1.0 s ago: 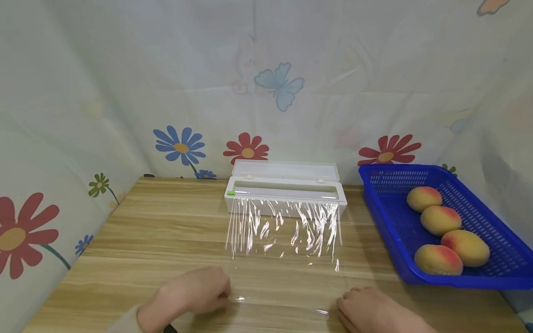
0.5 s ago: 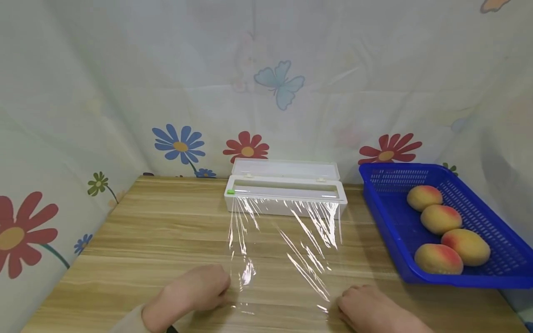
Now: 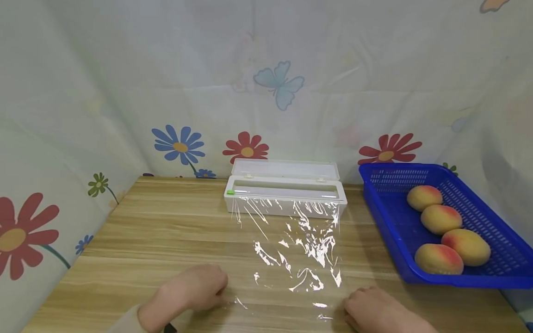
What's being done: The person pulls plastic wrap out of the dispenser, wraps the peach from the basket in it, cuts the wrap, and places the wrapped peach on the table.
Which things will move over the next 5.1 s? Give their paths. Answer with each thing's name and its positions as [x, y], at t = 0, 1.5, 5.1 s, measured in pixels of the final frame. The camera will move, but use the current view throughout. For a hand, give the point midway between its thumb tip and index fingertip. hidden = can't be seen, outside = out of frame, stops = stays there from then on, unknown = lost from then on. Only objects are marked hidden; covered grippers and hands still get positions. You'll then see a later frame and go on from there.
left hand: [224, 296] [232, 265] [243, 269]
right hand: [356, 314] [413, 238] unknown

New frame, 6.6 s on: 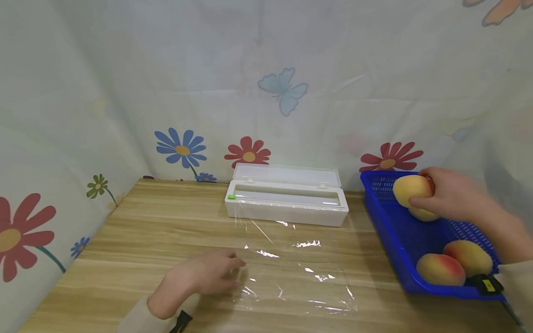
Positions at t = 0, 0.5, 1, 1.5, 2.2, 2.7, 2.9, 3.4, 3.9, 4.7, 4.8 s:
clear plastic wrap sheet: [290, 265] [290, 265] [290, 265] [290, 265] [290, 265] [290, 265] [290, 265] [278, 253] stops
yellow and red peach: [413, 191] [379, 194] [342, 211] [313, 240] [287, 274] [282, 280] [282, 281] stops
left hand: [246, 272] [246, 272] [247, 271] [250, 273] [253, 275] [256, 275] [257, 278] [248, 298] [250, 292] [250, 287] [250, 287]
right hand: [414, 189] [379, 193] [343, 210] [316, 238] [291, 269] [287, 278] [286, 279] [285, 284] stops

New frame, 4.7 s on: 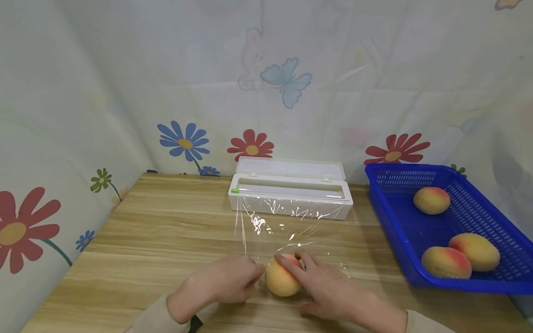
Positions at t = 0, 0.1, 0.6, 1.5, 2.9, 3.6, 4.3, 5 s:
left hand: [255, 280] [255, 280] [254, 279] [252, 278] [287, 260] [292, 268] [254, 289] [255, 284]
right hand: [290, 278] [291, 277] [302, 285] [311, 288] stops

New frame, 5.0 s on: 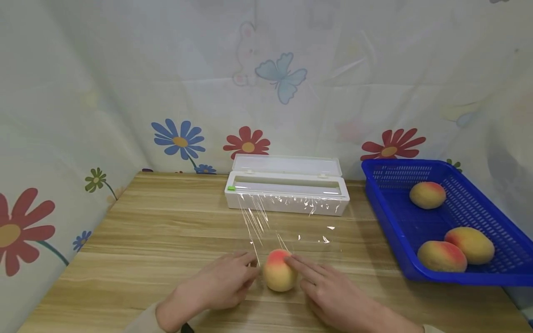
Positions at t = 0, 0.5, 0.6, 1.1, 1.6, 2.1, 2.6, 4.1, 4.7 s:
clear plastic wrap sheet: [290, 237] [291, 234] [291, 233] [291, 229] [290, 226] [290, 224] [291, 222] [290, 220] [291, 213]
yellow and red peach: [280, 270] [281, 265] [282, 264] [284, 257] [285, 252] [285, 250] [287, 247] [284, 240] [282, 235]
left hand: [252, 281] [252, 268] [253, 266] [255, 255] [258, 247] [266, 247] [274, 247] [284, 236] [283, 225]
right hand: [309, 288] [307, 274] [307, 271] [308, 260] [310, 253] [309, 250] [309, 248] [305, 237] [290, 239]

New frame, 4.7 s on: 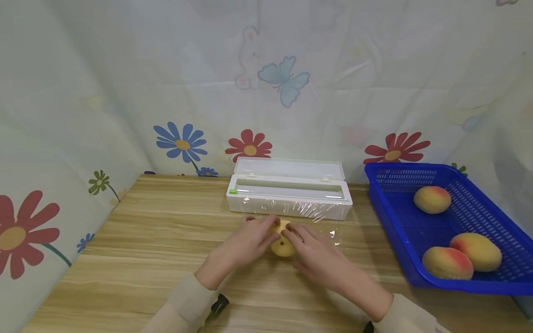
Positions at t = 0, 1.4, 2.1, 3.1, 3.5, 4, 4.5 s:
clear plastic wrap sheet: [293, 216] [293, 212] [292, 211] [273, 219] stops
left hand: [284, 228] [282, 218] [285, 217] [246, 198] [243, 191] stops
right hand: [292, 244] [288, 232] stops

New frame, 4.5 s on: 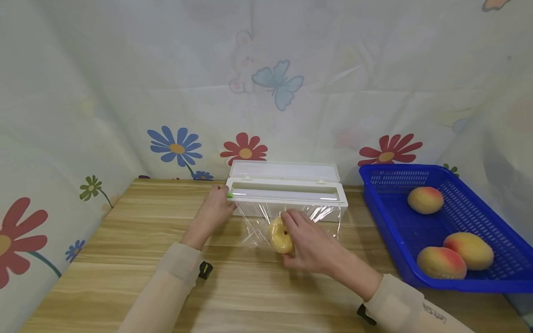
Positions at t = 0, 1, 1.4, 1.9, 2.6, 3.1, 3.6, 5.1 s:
clear plastic wrap sheet: [272, 222] [273, 222] [274, 222] [274, 225] [272, 232] [272, 233] [272, 239] [285, 231]
yellow and red peach: [283, 236] [285, 240] [285, 243] [285, 246] [287, 243] [289, 242] [289, 249] [288, 262]
right hand: [287, 234] [288, 239] [286, 241] [285, 244] [286, 241] [289, 239] [289, 247] [291, 259]

